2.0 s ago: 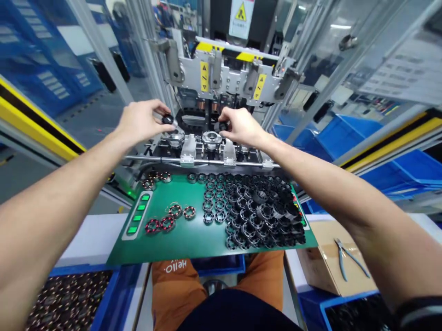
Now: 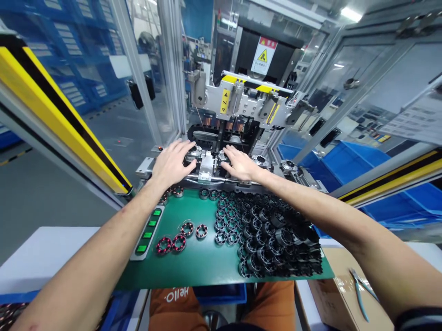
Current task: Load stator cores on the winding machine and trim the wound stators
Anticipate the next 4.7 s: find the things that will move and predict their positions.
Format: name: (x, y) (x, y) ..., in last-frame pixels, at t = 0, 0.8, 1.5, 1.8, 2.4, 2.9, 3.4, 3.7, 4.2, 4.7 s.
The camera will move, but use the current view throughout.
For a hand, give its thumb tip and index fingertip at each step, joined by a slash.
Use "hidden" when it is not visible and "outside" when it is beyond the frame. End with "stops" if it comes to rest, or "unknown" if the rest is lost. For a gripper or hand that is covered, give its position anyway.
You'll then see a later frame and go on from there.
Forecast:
black unwound stator core: (193, 150) (198, 142) (198, 142) (198, 142) hidden hidden hidden hidden hidden hidden
red-wire wound stator: (164, 246) (164, 246) outside outside outside outside outside outside outside outside
left hand: (256, 155)/(258, 143) (217, 165)/(201, 144) unknown
right hand: (283, 161)/(283, 146) (347, 159)/(349, 148) (368, 238)/(371, 232) (398, 265)/(389, 252) outside outside/(352, 330) outside/(349, 320) outside/(348, 321) outside/(343, 327) outside/(329, 324)

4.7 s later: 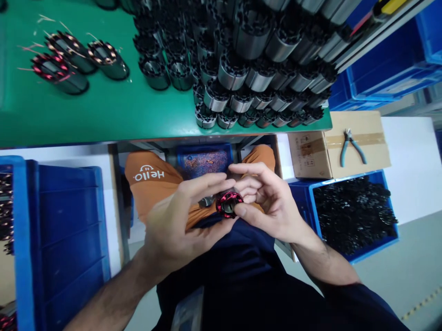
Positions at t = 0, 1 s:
red-wire wound stator: (229, 202) (226, 188)
left hand: (301, 209)/(291, 168) (304, 193)/(289, 173)
right hand: (291, 213)/(290, 165) (303, 190)/(306, 189)

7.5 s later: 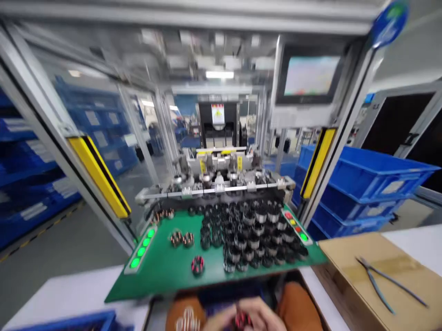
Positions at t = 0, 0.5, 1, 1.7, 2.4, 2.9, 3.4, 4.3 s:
red-wire wound stator: hidden (260, 304) (269, 298) (280, 304) (275, 318) outside (273, 329) (273, 328)

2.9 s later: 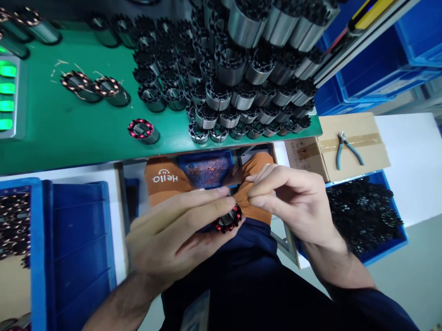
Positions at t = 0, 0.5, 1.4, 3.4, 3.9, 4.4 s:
red-wire wound stator: (227, 217) (224, 204) (227, 201) (253, 208) (262, 218) (258, 204)
left hand: (299, 210)/(296, 198) (296, 206)/(287, 183) (300, 201)/(302, 195) (307, 215)/(312, 200) (319, 218)/(316, 203) (297, 209)/(318, 218)
right hand: (310, 192)/(316, 192) (298, 202)/(303, 198) (293, 203)/(295, 198) (322, 219)/(344, 223) (314, 227)/(328, 229) (314, 226)/(327, 220)

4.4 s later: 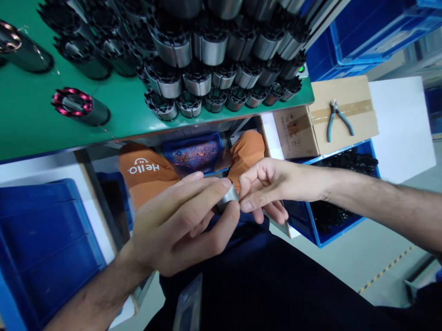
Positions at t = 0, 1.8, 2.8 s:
right hand: (296, 214)/(314, 204) (285, 203)/(281, 192) (284, 182)/(281, 139)

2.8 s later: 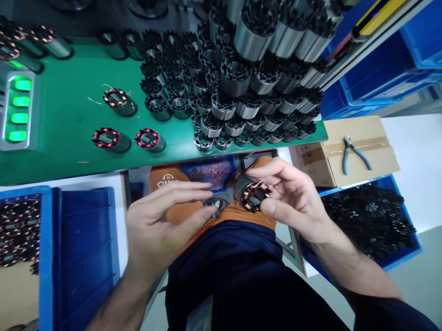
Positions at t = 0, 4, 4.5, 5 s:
right hand: (316, 209)/(315, 174) (378, 98)/(287, 114) (323, 178)/(327, 171) (303, 200)/(301, 179)

